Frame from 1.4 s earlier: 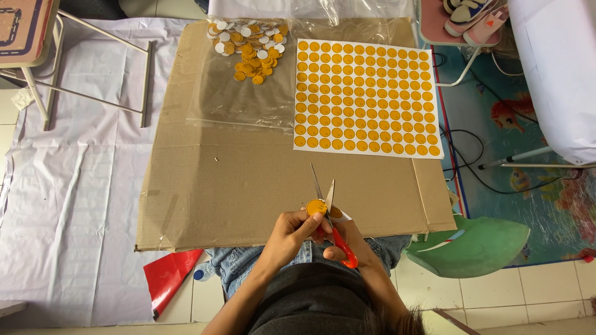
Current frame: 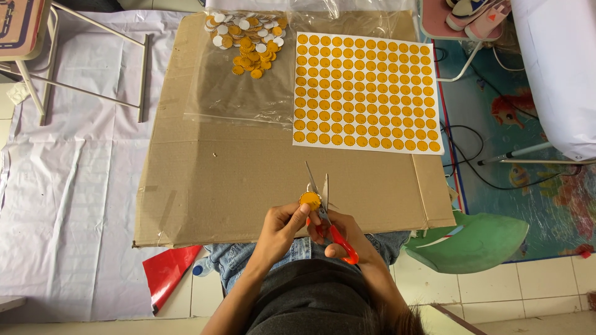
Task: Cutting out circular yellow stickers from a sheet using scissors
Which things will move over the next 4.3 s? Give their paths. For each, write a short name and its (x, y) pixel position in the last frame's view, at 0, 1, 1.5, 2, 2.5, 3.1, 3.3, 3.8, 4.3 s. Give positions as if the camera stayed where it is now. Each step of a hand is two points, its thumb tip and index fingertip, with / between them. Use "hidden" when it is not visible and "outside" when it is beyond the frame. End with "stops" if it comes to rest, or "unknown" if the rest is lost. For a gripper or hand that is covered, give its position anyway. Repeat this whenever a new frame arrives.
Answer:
left hand: (320, 203)/(313, 234) (313, 210)/(305, 238) stops
right hand: (322, 255)/(314, 231) (329, 267)/(305, 228) (334, 267)/(312, 237) (336, 271)/(318, 242) (334, 270)/(317, 243) (328, 267)/(316, 241) (326, 266)/(315, 239) (335, 271)/(318, 240) (331, 268)/(316, 238)

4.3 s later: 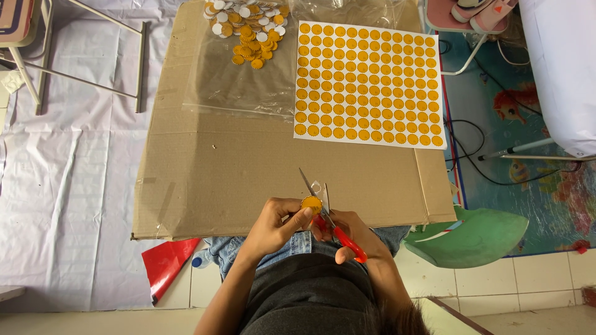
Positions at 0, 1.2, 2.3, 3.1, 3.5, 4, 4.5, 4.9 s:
round yellow sticker: (312, 206) (314, 201) (315, 201) (313, 198) (311, 193) (313, 196) stops
left hand: (313, 209)/(304, 231) (318, 205)/(314, 234) (322, 205)/(319, 232) (321, 200)/(313, 229) (308, 192)/(310, 214) (310, 196)/(311, 217) (319, 200)/(315, 221) (314, 198)/(309, 220)
right hand: (332, 265)/(317, 234) (326, 258)/(311, 225) (324, 257)/(313, 224) (322, 252)/(313, 225) (326, 252)/(315, 232) (335, 259)/(311, 226) (330, 253)/(314, 220) (333, 259)/(317, 228)

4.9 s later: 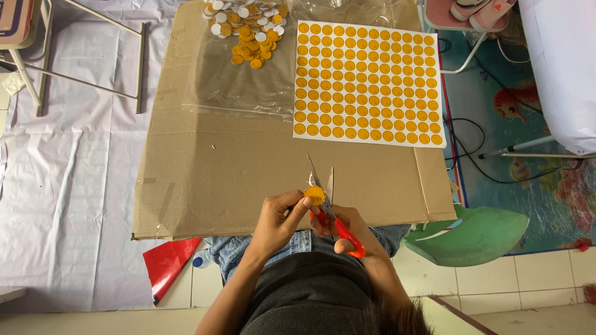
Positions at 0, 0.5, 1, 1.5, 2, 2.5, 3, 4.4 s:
white paper scrap: (311, 180) (308, 184) (303, 191) (303, 190) (307, 186) (310, 184) (307, 187) (309, 178)
right hand: (333, 257)/(316, 226) (332, 256)/(322, 234) (337, 258)/(327, 237) (333, 258)/(325, 237) (330, 255)/(324, 235) (331, 257)/(322, 227) (331, 259)/(321, 228) (326, 246)/(316, 223)

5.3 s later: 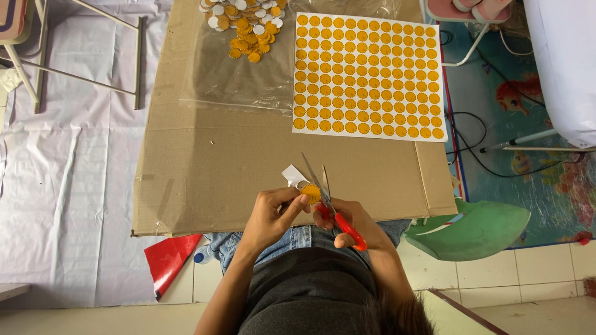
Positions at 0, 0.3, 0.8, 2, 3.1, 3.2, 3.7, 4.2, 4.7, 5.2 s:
red-handled scissors: (332, 208) (332, 210) (333, 211) (331, 208) (342, 191) (348, 187) (350, 189) (351, 189) (360, 184) (358, 188)
round yellow sticker: (311, 194) (313, 198) (313, 199) (314, 195) (316, 193) (320, 198) (321, 213) (325, 212) (330, 203) (326, 204)
left hand: (308, 197)/(306, 214) (308, 200)/(307, 217) (310, 203)/(307, 220) (311, 198)/(311, 216) (315, 194)/(314, 214) (317, 199)/(316, 217) (317, 215)/(315, 229) (320, 214)/(317, 227) (323, 219)/(320, 185) (327, 215)/(327, 193)
right hand: (335, 248)/(315, 218) (333, 250)/(320, 225) (334, 254)/(320, 223) (325, 248)/(321, 225) (333, 223)/(322, 194) (336, 213)/(325, 184) (330, 215)/(328, 188) (329, 215)/(328, 188) (335, 206)/(337, 180) (332, 209)/(336, 183)

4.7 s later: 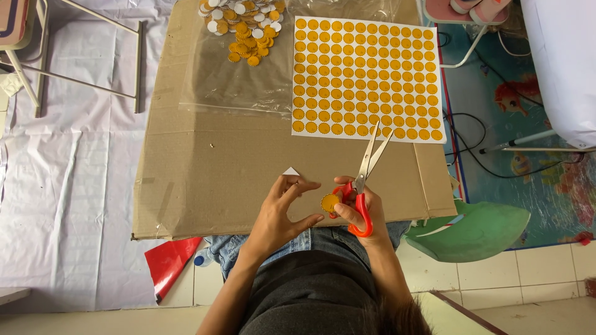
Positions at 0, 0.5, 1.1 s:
left hand: (323, 219)/(320, 185) (327, 215)/(326, 193) (330, 219)/(329, 198)

